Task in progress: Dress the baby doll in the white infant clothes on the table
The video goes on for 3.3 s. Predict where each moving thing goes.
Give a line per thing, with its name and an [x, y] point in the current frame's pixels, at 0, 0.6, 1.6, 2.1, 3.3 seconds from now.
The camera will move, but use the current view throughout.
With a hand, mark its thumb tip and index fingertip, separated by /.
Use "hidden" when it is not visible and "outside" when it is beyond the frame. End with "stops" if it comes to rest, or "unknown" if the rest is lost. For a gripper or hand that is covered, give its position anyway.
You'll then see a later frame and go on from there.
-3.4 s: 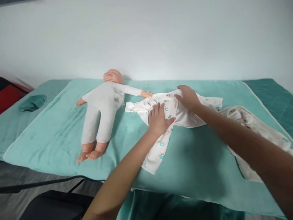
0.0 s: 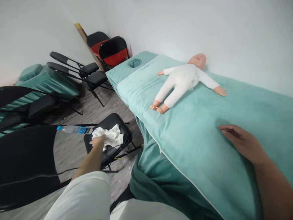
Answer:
white baby pants with teal print: [110, 136] [109, 142] [109, 142] [109, 142] hidden
left hand: [112, 130]/[107, 130] [154, 148]/[156, 148] unknown
right hand: [222, 132]/[219, 129] [231, 158]/[225, 150] outside outside unknown

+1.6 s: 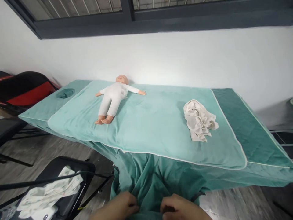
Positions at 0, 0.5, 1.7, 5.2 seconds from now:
right hand: outside [166, 217]/[166, 218] outside [169, 210]/[174, 217]

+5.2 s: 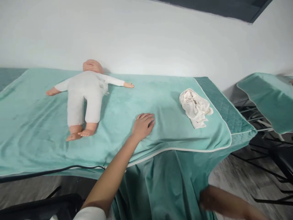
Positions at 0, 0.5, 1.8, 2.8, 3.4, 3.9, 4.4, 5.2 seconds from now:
cream long-sleeved baby wrap shirt: [197, 109] [197, 109] [197, 109] [197, 109] [179, 104] [177, 101] [162, 107] [165, 106]
crumpled cream patterned baby pants: [191, 102] [191, 102] [191, 102] [190, 102] [178, 93] [182, 96] [191, 102] [204, 111]
left hand: [154, 122]/[156, 120] [154, 122]/[155, 121] [165, 149]/[165, 148] [181, 100]/[178, 99] [169, 87]/[169, 91] [169, 89]/[169, 92] [136, 96]/[139, 98] [148, 101]/[143, 92]
right hand: [199, 204]/[203, 206] [181, 165]/[178, 164] [191, 147]/[187, 148] [194, 98]/[199, 94] [188, 85]/[188, 84] [181, 96]/[182, 91] unknown

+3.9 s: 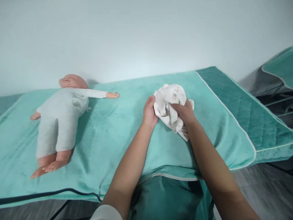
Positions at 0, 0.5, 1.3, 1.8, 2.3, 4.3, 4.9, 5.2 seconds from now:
cream long-sleeved baby wrap shirt: [164, 113] [145, 124] [143, 127] [143, 128] [145, 127] [136, 124] hidden hidden
crumpled cream patterned baby pants: [174, 103] [188, 108] [209, 116] [209, 117] [209, 117] [217, 129] stops
left hand: [155, 96]/[156, 99] [116, 110]/[120, 111] [127, 116]/[121, 105] [127, 116]/[122, 106] [128, 116]/[121, 106] [123, 112]/[127, 111] [89, 112]/[111, 108] [60, 111]/[82, 104]

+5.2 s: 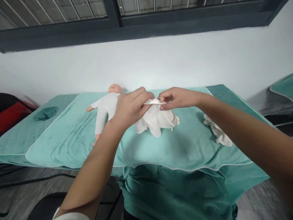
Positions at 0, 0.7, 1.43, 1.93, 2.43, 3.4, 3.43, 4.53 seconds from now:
cream long-sleeved baby wrap shirt: [156, 118] [161, 110] [163, 121] [169, 117] [168, 124] [162, 120] [162, 120] [163, 117]
left hand: [148, 100]/[151, 99] [131, 107]/[135, 97] [131, 105]/[131, 101] [135, 104]/[133, 101] [142, 111]/[138, 114] [151, 116]/[150, 113] [151, 116]/[150, 113] [151, 110]/[147, 108]
right hand: [161, 109]/[166, 106] [188, 102]/[182, 101] [185, 116]/[184, 112] [201, 100]/[196, 98] [195, 102]/[190, 100] [171, 111]/[175, 104] stops

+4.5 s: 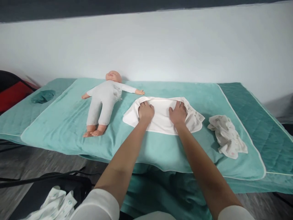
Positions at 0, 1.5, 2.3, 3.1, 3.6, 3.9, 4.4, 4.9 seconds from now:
left hand: [150, 105]/[146, 103] [151, 103]/[148, 101] [152, 114]/[152, 109] [152, 114]/[153, 112] [151, 114]/[153, 113] [151, 114]/[153, 113] [152, 114]/[153, 113] [156, 127]/[154, 131]
right hand: [172, 108]/[177, 102] [173, 104]/[173, 98] [176, 127]/[179, 133] [200, 106]/[202, 103] [195, 106]/[193, 105] [198, 109]/[196, 109] [174, 120]/[174, 122] [169, 128]/[171, 132]

